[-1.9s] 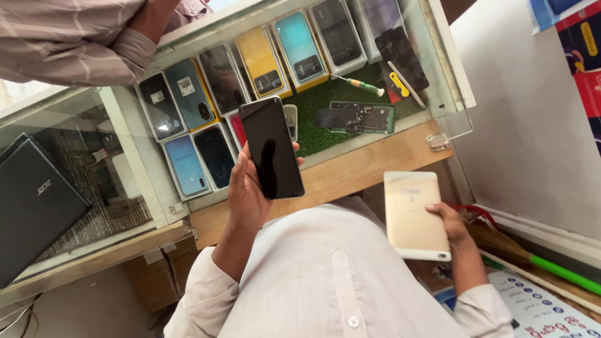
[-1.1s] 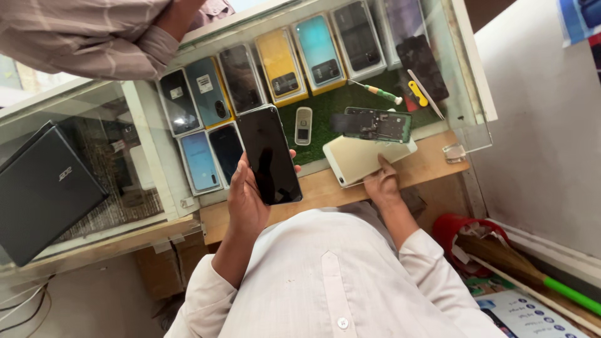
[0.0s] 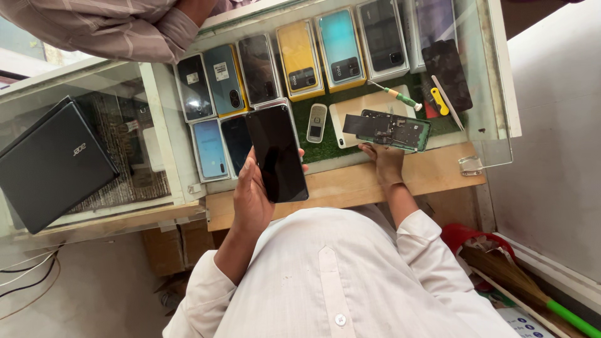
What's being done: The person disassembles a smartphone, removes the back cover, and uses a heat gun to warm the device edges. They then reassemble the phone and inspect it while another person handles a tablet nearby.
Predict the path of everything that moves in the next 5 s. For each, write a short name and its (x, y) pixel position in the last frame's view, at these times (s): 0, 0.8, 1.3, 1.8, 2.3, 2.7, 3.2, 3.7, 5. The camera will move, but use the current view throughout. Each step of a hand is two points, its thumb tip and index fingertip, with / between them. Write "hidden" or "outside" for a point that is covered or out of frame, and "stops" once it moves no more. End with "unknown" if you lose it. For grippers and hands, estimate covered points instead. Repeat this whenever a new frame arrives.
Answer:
black smartphone: (277, 154) (274, 156) (261, 165) (269, 164) (277, 159) (287, 155) (303, 149) (332, 124) (353, 142)
small silver keypad phone: (316, 123) (312, 123) (300, 126) (305, 125) stops
wooden cabinet flap: (346, 187) (346, 187) (346, 187) (346, 187) (346, 187) (346, 187) (337, 177) (309, 162) (304, 183)
left hand: (248, 157)/(279, 134) (244, 159)/(276, 135) (230, 173)/(260, 144) (239, 172)/(268, 142) (248, 162)/(279, 137) (257, 158)/(289, 133) (278, 151)/(304, 125) (309, 123)/(335, 102) (332, 141)/(358, 120)
right hand: (367, 126)/(362, 125) (300, 149)/(300, 118) (293, 138)/(295, 118) (389, 122)/(411, 96) (412, 88)/(438, 64) (405, 97)/(438, 77) (417, 187)/(412, 175) (398, 161)/(387, 164) (394, 187)/(388, 177)

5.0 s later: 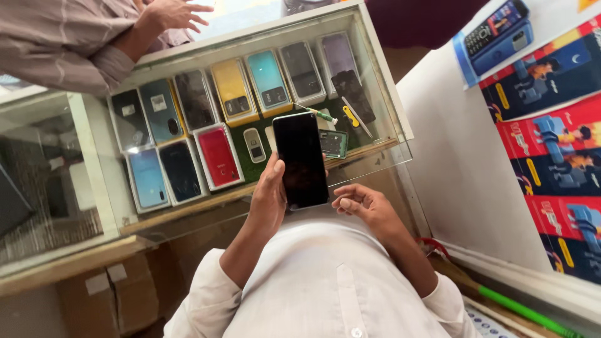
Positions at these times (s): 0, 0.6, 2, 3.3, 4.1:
black smartphone: (300, 161) (349, 240) (332, 262) (257, 201) (260, 186)
slim metal tweezers: (356, 116) (356, 116) (356, 116) (278, 124) (278, 129)
left hand: (282, 161)/(303, 143) (323, 217)/(358, 217) (312, 246)/(343, 235) (211, 193)/(261, 170) (224, 171)/(267, 157)
right hand: (344, 202)/(337, 195) (394, 255)/(384, 237) (362, 254)/(353, 245) (301, 125)/(303, 116) (302, 130)/(302, 125)

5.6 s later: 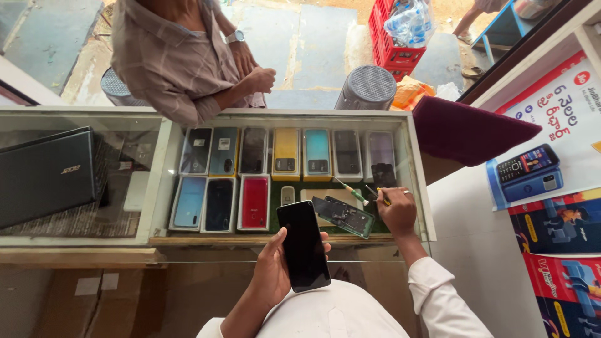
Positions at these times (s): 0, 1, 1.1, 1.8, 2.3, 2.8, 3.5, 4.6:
black smartphone: (303, 246) (327, 245) (328, 249) (364, 317) outside outside outside outside
yellow pry tool: (385, 198) (353, 232) (355, 236) (385, 319) outside outside outside outside
slim metal tweezers: (376, 194) (415, 200) (415, 200) (415, 200) (415, 200) hidden hidden hidden
left hand: (283, 227)/(312, 223) (337, 242)/(328, 205) (340, 249)/(338, 228) (382, 321)/(373, 323) outside outside/(338, 292) outside outside
right hand: (381, 190)/(383, 190) (357, 236)/(357, 222) (359, 242)/(366, 228) (427, 320)/(432, 306) outside outside outside outside

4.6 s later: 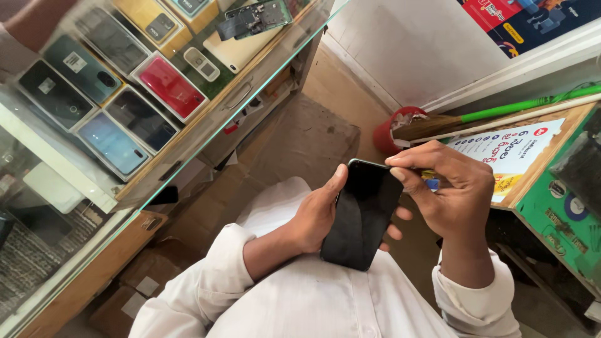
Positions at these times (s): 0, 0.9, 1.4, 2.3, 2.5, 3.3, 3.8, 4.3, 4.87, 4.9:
black smartphone: (362, 215) (331, 205) (335, 204) (348, 203) (350, 201) (349, 198) (348, 199) (350, 199) (344, 193) (345, 194)
yellow pry tool: (429, 175) (375, 219) (378, 224) hidden hidden hidden hidden hidden hidden hidden
small metal blade: (391, 167) (368, 184) (370, 178) (375, 172) (378, 170) (373, 166) (371, 168) (374, 170) (373, 189) (372, 190)
left hand: (337, 161)/(395, 183) (314, 168)/(349, 169) (317, 176)/(349, 171) (337, 183)/(363, 177) (340, 183)/(364, 181) (341, 175)/(362, 172) (339, 176)/(356, 181) (341, 177)/(361, 178) (336, 173)/(359, 164) (336, 173)/(359, 164)
right hand: (397, 166)/(402, 160) (376, 187)/(372, 183) (376, 183)/(378, 182) (378, 176)/(385, 186) (383, 174)/(390, 185) (377, 166)/(386, 179) (374, 169)/(382, 182) (377, 173)/(383, 186) (374, 191)/(382, 202) (374, 191)/(382, 202)

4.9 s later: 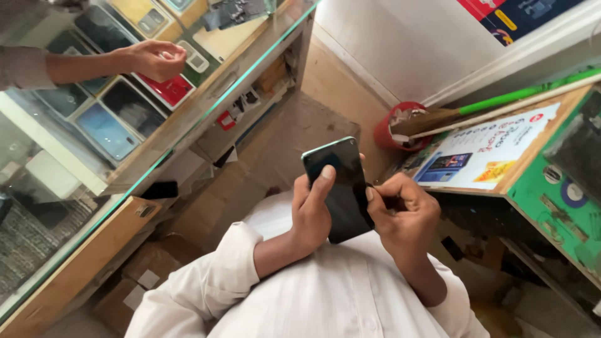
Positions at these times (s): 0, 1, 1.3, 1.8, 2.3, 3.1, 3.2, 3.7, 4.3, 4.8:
black smartphone: (339, 190) (333, 198) (333, 201) (336, 204) (331, 200) (342, 202) (344, 201) (365, 209) (347, 197) (400, 211)
yellow pry tool: hidden (380, 234) (387, 231) (382, 235) (379, 230) (398, 200) (401, 196) (445, 182) hidden hidden
small metal blade: (367, 186) (361, 194) (380, 187) (383, 186) (386, 185) (397, 162) (397, 162) (409, 168) hidden hidden
left hand: (329, 169)/(353, 160) (321, 165)/(351, 166) (321, 164)/(350, 169) (327, 173)/(353, 173) (328, 177)/(347, 171) (338, 174)/(360, 178) (339, 174)/(362, 177) (339, 162)/(395, 184) (317, 152)/(371, 166) (368, 156)/(418, 175)
right hand: (369, 188)/(377, 198) (362, 197)/(370, 207) (381, 192)/(383, 198) (367, 193)/(367, 186) (372, 186)/(371, 192) (402, 169)/(399, 158) (400, 165)/(399, 159) (418, 168)/(422, 167) (455, 210)/(454, 213) (521, 208)/(520, 206)

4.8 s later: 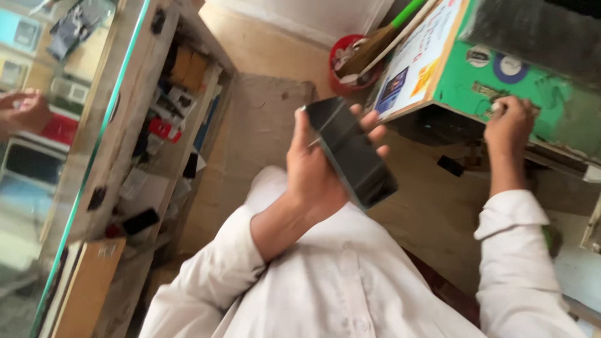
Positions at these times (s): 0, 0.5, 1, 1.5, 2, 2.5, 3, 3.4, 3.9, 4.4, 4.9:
black smartphone: (349, 152) (375, 146) (442, 176) (537, 244) (596, 305) (591, 329) outside outside outside (537, 337) outside
left hand: (295, 110)/(355, 108) (334, 105)/(380, 107) (421, 122)/(473, 141) (506, 189)/(569, 203) (580, 250)/outside (559, 291)/outside outside/(576, 315) outside/(589, 312) (529, 307)/outside (496, 301)/(564, 288) (455, 310)/(517, 299)
right hand: (497, 96)/(495, 94) (483, 123)/(482, 113) (478, 191)/(479, 189) (579, 281)/(587, 275) outside outside outside outside outside outside outside

